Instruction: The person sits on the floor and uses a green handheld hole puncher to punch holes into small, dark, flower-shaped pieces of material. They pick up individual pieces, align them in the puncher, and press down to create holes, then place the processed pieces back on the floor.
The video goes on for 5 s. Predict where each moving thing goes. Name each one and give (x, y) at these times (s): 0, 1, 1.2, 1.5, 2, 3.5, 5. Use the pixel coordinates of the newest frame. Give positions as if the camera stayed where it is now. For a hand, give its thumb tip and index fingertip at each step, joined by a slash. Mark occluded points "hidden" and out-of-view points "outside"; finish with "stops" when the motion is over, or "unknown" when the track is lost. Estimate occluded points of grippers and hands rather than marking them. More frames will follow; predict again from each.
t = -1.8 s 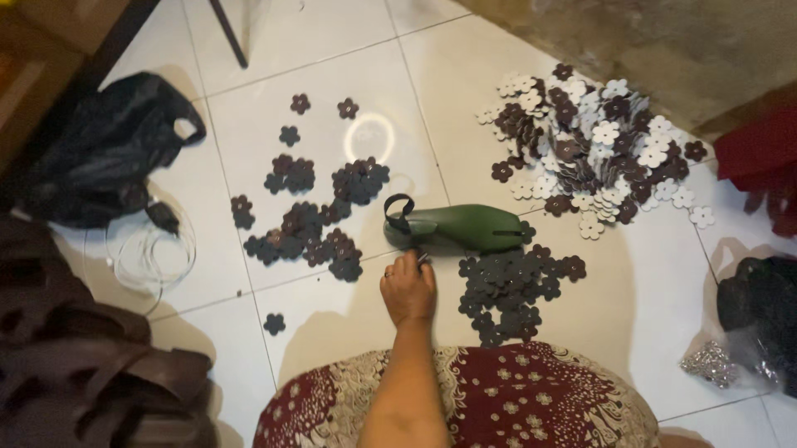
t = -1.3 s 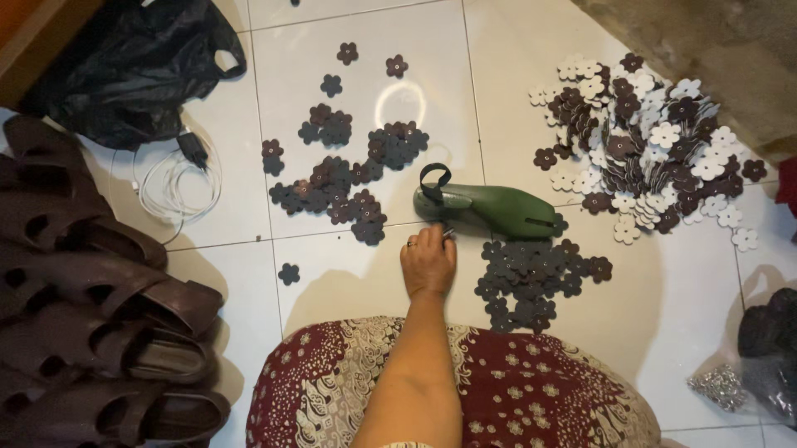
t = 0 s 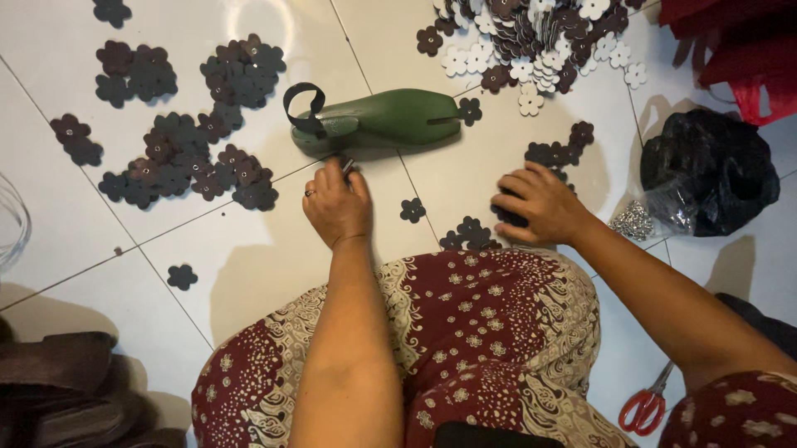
thin metal punch rod: (347, 167) (346, 167) (346, 166) (351, 166) (354, 159) (306, 245) (176, 297)
pile of dark flower cutouts: (543, 184) (541, 187) (541, 187) (556, 172) (556, 183) stops
left hand: (350, 172)/(340, 164) (350, 173)/(338, 164) (349, 173)/(337, 164) (354, 172)/(342, 165) (354, 166)/(344, 160) (298, 276)/(292, 263) (197, 308)/(171, 316)
right hand: (499, 228)/(497, 200) (444, 278)/(398, 261) (471, 243)/(431, 246) (522, 232)/(501, 213) (588, 255)/(605, 244) (548, 259)/(550, 253) (549, 259)/(547, 256)

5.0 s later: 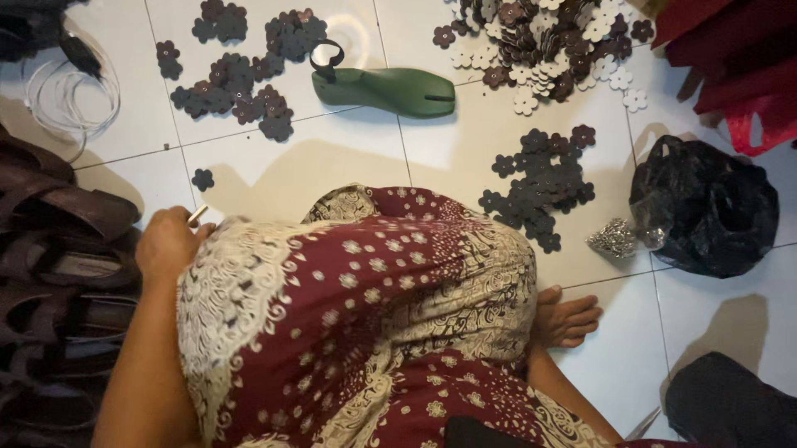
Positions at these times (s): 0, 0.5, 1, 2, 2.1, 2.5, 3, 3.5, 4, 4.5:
green plastic shoe last: (384, 91) (384, 91) (384, 91) (384, 91) (384, 91) (384, 91) (384, 91) (384, 91) (384, 91) (383, 108)
thin metal punch rod: (197, 215) (192, 73) (295, 115) (326, 119) (323, 125) (328, 142) (327, 143) (329, 141) (340, 139) (349, 146)
left hand: (210, 229)/(188, 230) (214, 88)/(205, 91) (308, 139)/(293, 121) (337, 128)/(336, 116) (334, 134)/(334, 122) (332, 140)/(328, 131) (332, 140)/(327, 133) (335, 139)/(332, 134) (346, 146)/(343, 135) (350, 150)/(348, 138)
right hand: (547, 293)/(547, 291) (542, 285)/(543, 283) (557, 220)/(572, 204) (388, 229)/(404, 234) (387, 229)/(403, 235) (381, 230)/(400, 237) (378, 231)/(398, 238) (379, 231)/(398, 239) (402, 129)/(432, 92) (396, 148)/(414, 94)

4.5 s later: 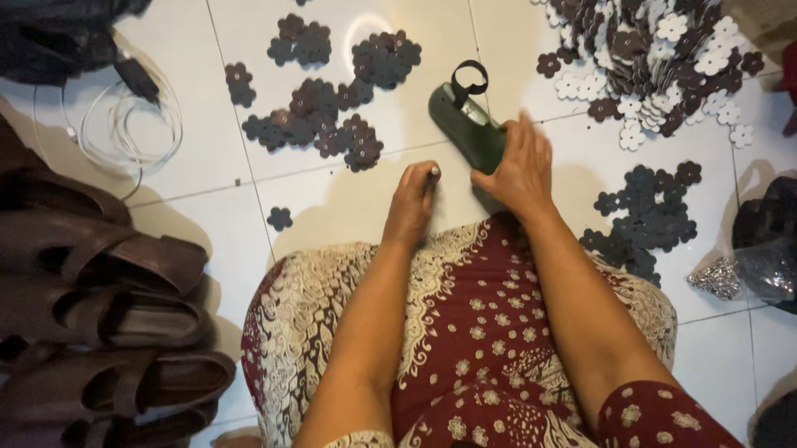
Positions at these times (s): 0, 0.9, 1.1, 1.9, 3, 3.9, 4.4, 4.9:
green plastic shoe last: (476, 134) (492, 186) (475, 183) (502, 156) (494, 153) stops
thin metal punch rod: (435, 174) (437, 170) (433, 168) (420, 163) (340, 142) (405, 166) (427, 181) (409, 159)
dark flower cutout: hidden hidden hidden (425, 177) (571, 172) stops
dark flower cutout: hidden hidden hidden hidden (360, 148) (424, 198) (425, 191) (410, 169)
left hand: (435, 178)/(435, 167) (437, 173)/(436, 164) (435, 170)/(434, 160) (430, 183)/(418, 173) (373, 149)/(347, 145) (419, 186)/(408, 175) (430, 201)/(425, 184) (432, 176)/(405, 163)
right hand: (475, 172)/(510, 119) (473, 238)/(529, 178) (471, 232)/(512, 174) (487, 191)/(529, 147) (485, 191)/(521, 145) stops

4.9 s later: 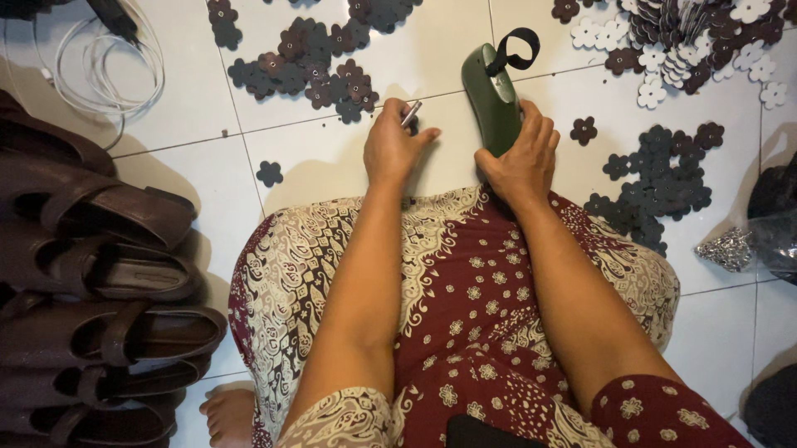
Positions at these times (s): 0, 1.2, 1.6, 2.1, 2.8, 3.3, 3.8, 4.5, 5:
green plastic shoe last: (496, 108) (494, 111) (494, 112) (494, 111) (446, 137) (448, 129) (494, 112) (493, 118) (487, 108)
thin metal punch rod: (410, 115) (383, 109) (382, 109) (396, 109) hidden hidden (389, 110) (479, 95) (342, 90)
dark flower cutout: (410, 124) (408, 126) (408, 126) (408, 126) (408, 126) (408, 126) (408, 126) (483, 92) hidden
left hand: (434, 133)/(406, 118) (392, 107)/(379, 95) (393, 108)/(380, 94) (409, 113)/(406, 104) (416, 127)/(413, 101) (413, 123)/(414, 105) (413, 134)/(390, 114) (500, 106)/(479, 93) (366, 96)/(344, 86)
right hand: (485, 153)/(525, 101) (484, 155)/(524, 103) (482, 156)/(524, 103) (485, 154)/(525, 102) (456, 192)/(476, 122) (458, 185)/(483, 114) (479, 155)/(521, 104) stops

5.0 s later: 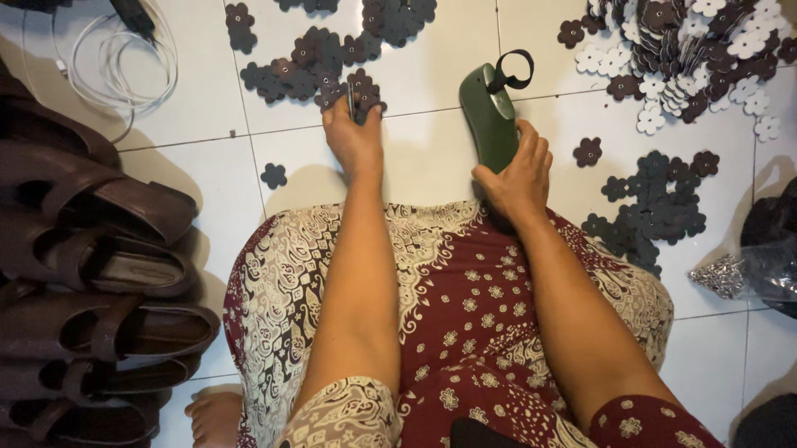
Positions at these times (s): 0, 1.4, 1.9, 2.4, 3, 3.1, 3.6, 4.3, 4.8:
green plastic shoe last: (492, 127) (487, 129) (488, 129) (488, 129) (488, 128) (488, 127) (486, 119) (441, 138) (499, 126)
thin metal punch rod: (351, 101) (367, 111) (371, 110) (372, 111) (379, 107) (387, 105) (408, 116) (398, 114) (391, 113)
dark flower cutout: (367, 109) (405, 124) stops
left hand: (374, 108)/(354, 97) (376, 107)/(365, 94) (380, 108)/(368, 97) (383, 107)/(371, 96) (392, 107)/(384, 96) (401, 108)/(398, 99) (415, 119)/(413, 108) (414, 121)/(409, 105) (410, 122)/(387, 109)
right hand: (478, 170)/(522, 121) (478, 172)/(519, 122) (477, 172)/(520, 121) (477, 174)/(519, 123) (477, 174)/(520, 122) (477, 175)/(520, 123) (466, 179)/(513, 122) (443, 195)/(470, 121) (483, 164)/(530, 116)

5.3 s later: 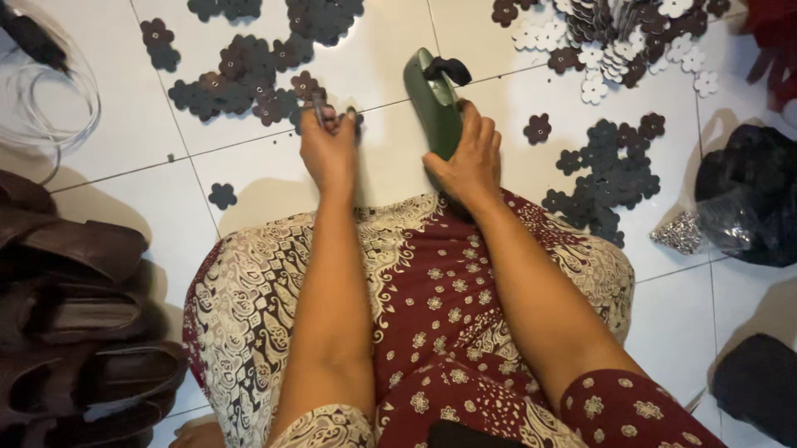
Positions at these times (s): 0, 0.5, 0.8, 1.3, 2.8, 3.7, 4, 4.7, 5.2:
green plastic shoe last: (438, 115) (440, 114) (441, 115) (440, 116) (438, 117) (438, 116) (443, 99) (411, 137) (480, 109)
thin metal punch rod: (320, 113) (396, 80) (302, 104) (309, 99) (341, 111) (376, 122) (378, 124) (353, 118) (336, 114)
dark flower cutout: (352, 122) (524, 122) stops
dark flower cutout: hidden hidden (311, 115) (318, 108) (376, 132) stops
left hand: (350, 114)/(334, 117) (417, 85)/(404, 82) (327, 107)/(297, 98) (315, 100)/(305, 100) (356, 115)/(335, 96) (377, 130)/(375, 110) (381, 131)/(381, 114) (377, 131)/(376, 109) (358, 120)/(340, 111)
right hand: (428, 159)/(470, 101) (431, 156)/(470, 101) (431, 157)/(470, 100) (431, 158)/(470, 100) (431, 159)/(466, 102) (429, 158)/(466, 102) (432, 157)/(475, 92) (409, 195)/(447, 121) (458, 138)/(487, 115)

